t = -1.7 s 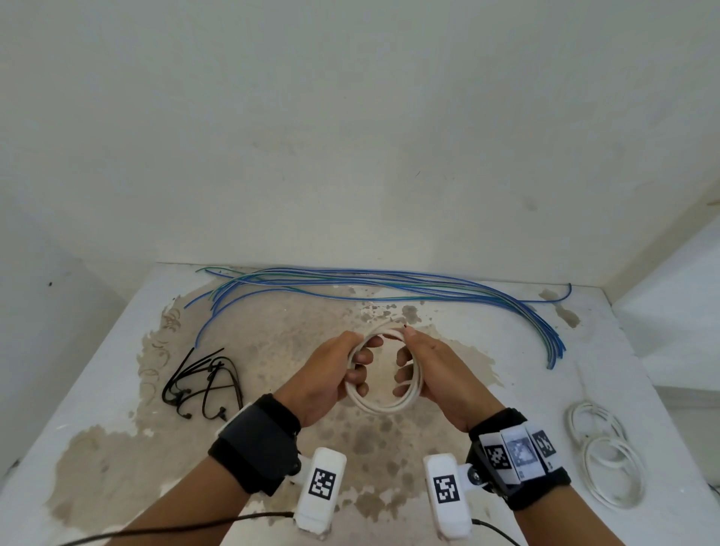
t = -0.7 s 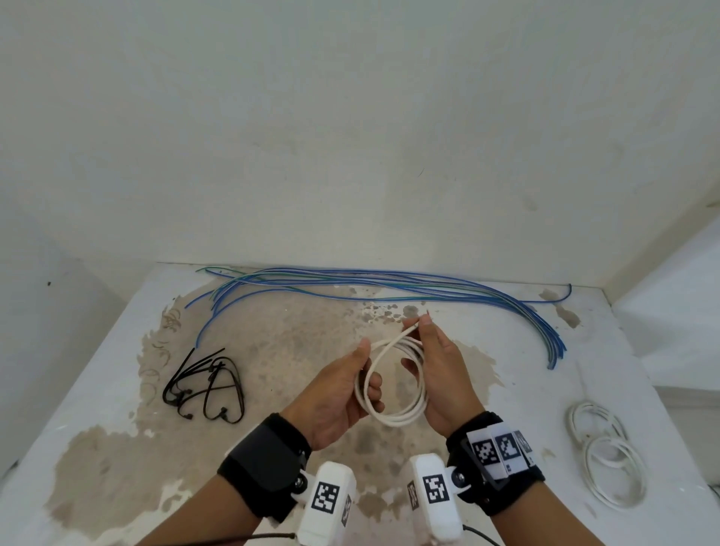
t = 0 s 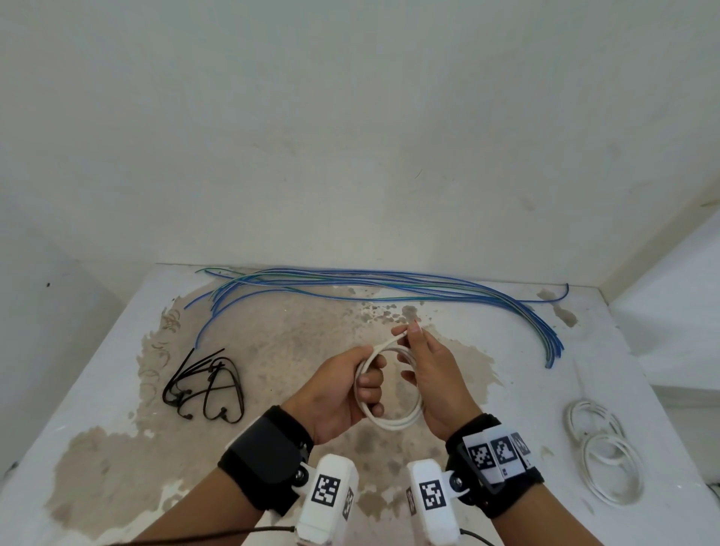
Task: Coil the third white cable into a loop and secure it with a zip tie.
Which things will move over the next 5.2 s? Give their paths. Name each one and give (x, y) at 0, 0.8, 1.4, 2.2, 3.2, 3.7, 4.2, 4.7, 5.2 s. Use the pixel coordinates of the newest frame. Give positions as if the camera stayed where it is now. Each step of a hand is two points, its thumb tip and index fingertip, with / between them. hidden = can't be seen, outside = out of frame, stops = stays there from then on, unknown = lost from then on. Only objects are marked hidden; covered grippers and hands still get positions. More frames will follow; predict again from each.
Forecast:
white cable coil: (389, 384) (370, 354) (372, 376) (366, 401) (360, 411) (328, 429) (190, 457) (117, 435) (136, 417)
black zip tie: hidden hidden hidden hidden hidden hidden hidden (212, 377) (214, 360)
left hand: (371, 349)/(384, 366) (338, 335)/(338, 344) (359, 335)/(358, 354) (370, 345)/(346, 374) (361, 366)/(354, 387) (332, 372)/(325, 397) (195, 409)/(187, 425) (118, 402)/(114, 416) (136, 384)/(130, 400)
right hand: (414, 321)/(392, 334) (444, 326)/(434, 335) (383, 344)/(382, 339) (375, 360)/(377, 357) (366, 367)/(355, 376) (328, 376)/(310, 373) (208, 396)/(193, 415) (205, 370)/(214, 382) (223, 346)/(220, 356)

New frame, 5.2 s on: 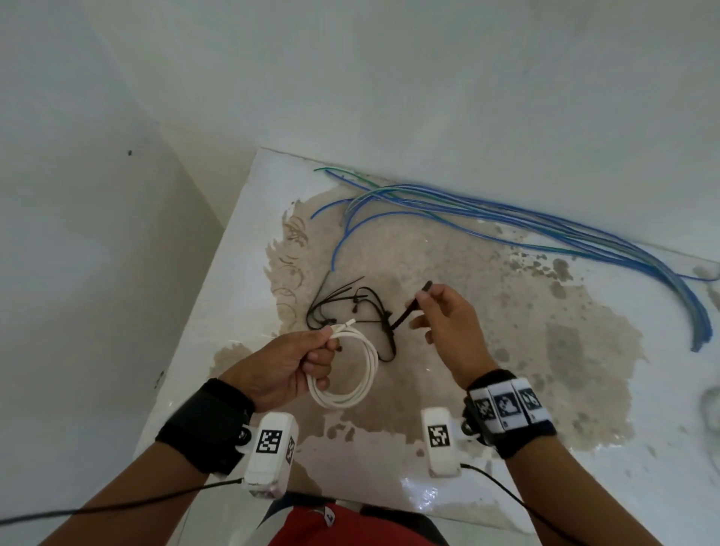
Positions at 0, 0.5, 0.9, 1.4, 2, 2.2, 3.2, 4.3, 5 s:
white cable coil: (342, 367) (488, 367) (609, 382) (694, 393) (702, 398) (699, 398) (699, 419) (711, 422) (666, 449)
black zip tie: (408, 308) (511, 334) (637, 347) (719, 360) outside outside (718, 380) (709, 386) (684, 374)
left hand: (330, 327)/(332, 347) (487, 318)/(494, 341) (609, 334)/(614, 354) (679, 336)/outside outside/(702, 372) outside/(706, 369) outside/(718, 373) outside (675, 393)/(680, 411)
right hand: (422, 295)/(417, 305) (539, 346)/(532, 345) (687, 377)/(679, 373) outside outside outside outside/(711, 345) outside/(710, 353) (685, 364)/(678, 372)

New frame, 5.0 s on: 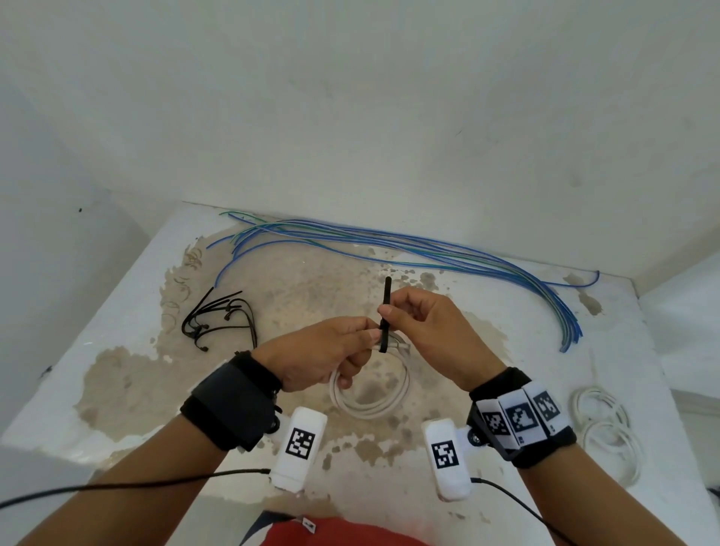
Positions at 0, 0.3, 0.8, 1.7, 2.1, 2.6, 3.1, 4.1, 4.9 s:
white cable coil: (370, 381) (347, 372) (285, 353) (274, 334) (271, 317) (282, 292) (281, 291) (269, 324) (290, 328)
black zip tie: (385, 315) (362, 304) (308, 290) (297, 266) (280, 264) (288, 248) (281, 253) (283, 272) (300, 275)
left hand: (379, 332)/(382, 347) (353, 318)/(354, 332) (314, 294)/(305, 320) (298, 283)/(290, 303) (283, 259)/(292, 280) (254, 245)/(275, 279) (253, 248)/(268, 283) (292, 268)/(297, 285) (310, 276)/(307, 294)
right hand: (381, 305)/(382, 315) (360, 291)/(362, 303) (314, 283)/(314, 293) (303, 257)/(302, 265) (278, 305)/(286, 302) (289, 274)/(286, 283) (273, 284)/(301, 261) (301, 261)/(285, 281) (315, 281)/(305, 295)

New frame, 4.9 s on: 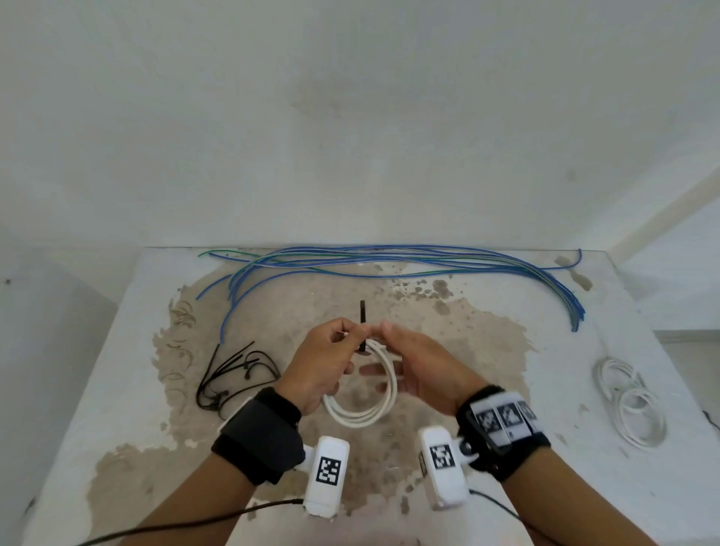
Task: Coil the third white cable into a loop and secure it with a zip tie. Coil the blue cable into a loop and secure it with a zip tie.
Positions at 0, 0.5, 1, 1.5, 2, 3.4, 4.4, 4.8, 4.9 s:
white cable coil: (361, 385) (465, 363) (595, 416) (627, 434) (644, 438) (667, 442) hidden hidden hidden
black zip tie: (363, 326) (480, 330) (607, 387) (623, 402) (651, 402) (661, 410) stops
single blue cable: (382, 277) (382, 277) (382, 277) (382, 277) (382, 277) (382, 277) (387, 279) (389, 288) (392, 293)
left hand: (367, 322)/(365, 342) (449, 344)/(457, 352) (554, 396)/(558, 410) (520, 426)/(505, 425) (514, 429)/(507, 422) (508, 420)/(513, 427) (381, 290)/(376, 289) (352, 269)/(363, 282) (342, 268)/(354, 281)
right hand: (379, 330)/(362, 343) (504, 360)/(476, 359) (634, 424)/(621, 426) (626, 471)/(626, 453) (636, 471)/(638, 461) (624, 455)/(628, 444) (392, 287)/(387, 278) (398, 285)/(394, 289) (401, 288)/(398, 293)

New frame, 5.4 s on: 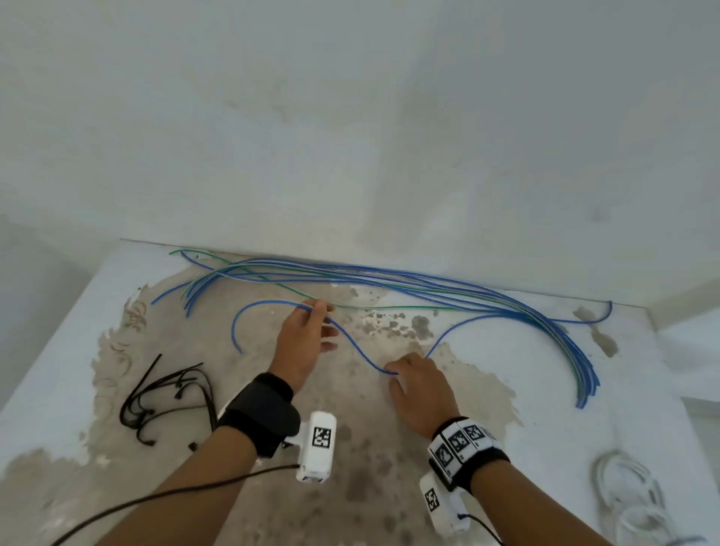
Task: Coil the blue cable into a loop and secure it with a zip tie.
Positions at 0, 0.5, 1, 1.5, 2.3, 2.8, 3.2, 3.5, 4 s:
single blue cable: (385, 370) (431, 454) (388, 487) (357, 482) (501, 541) (501, 519) (455, 459) (449, 436) (477, 431)
bundle of blue and green cables: (396, 281) (396, 281) (396, 281) (396, 281) (365, 274) (362, 276) (365, 275) stops
left hand: (327, 308)/(336, 315) (426, 463)/(428, 483) (373, 455)/(347, 496) (355, 436)/(358, 436) (463, 449)/(461, 464) (422, 428)/(417, 436) (365, 410)/(363, 419) (371, 398)/(366, 409) (457, 439)/(449, 442)
right hand: (392, 377)/(383, 368) (436, 365)/(430, 331) (400, 440)/(391, 426) (397, 419)/(378, 415) (523, 395)/(542, 400) (573, 379)/(578, 383) (585, 360)/(580, 357) (582, 361)/(581, 361) (578, 366)/(579, 373)

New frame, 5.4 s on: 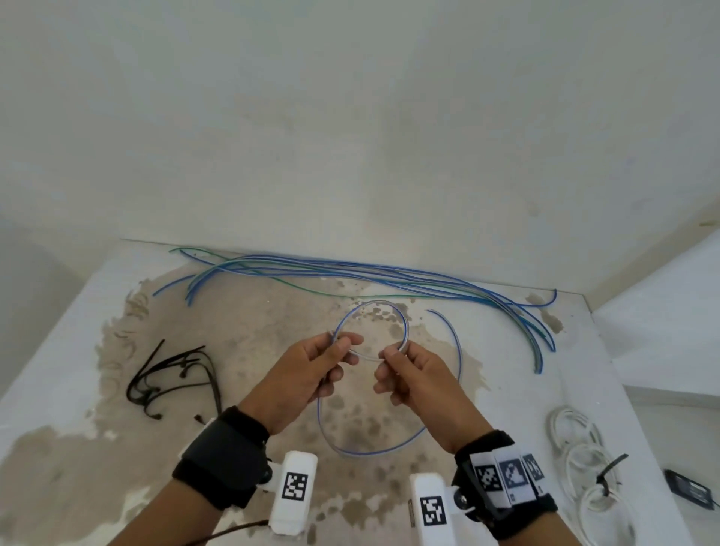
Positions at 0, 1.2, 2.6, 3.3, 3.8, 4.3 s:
single blue cable: (377, 371) (324, 397) (317, 329) (320, 373) (325, 387) (343, 382)
left hand: (344, 341)/(358, 344) (307, 337)/(313, 367) (277, 285)/(285, 303) (330, 323)/(321, 357) (350, 327)/(323, 370) (331, 321)/(316, 377)
right hand: (383, 352)/(376, 363) (327, 346)/(321, 357) (385, 338)/(365, 341) (349, 355)/(333, 364) (342, 368)/(335, 385) (358, 356)/(356, 382)

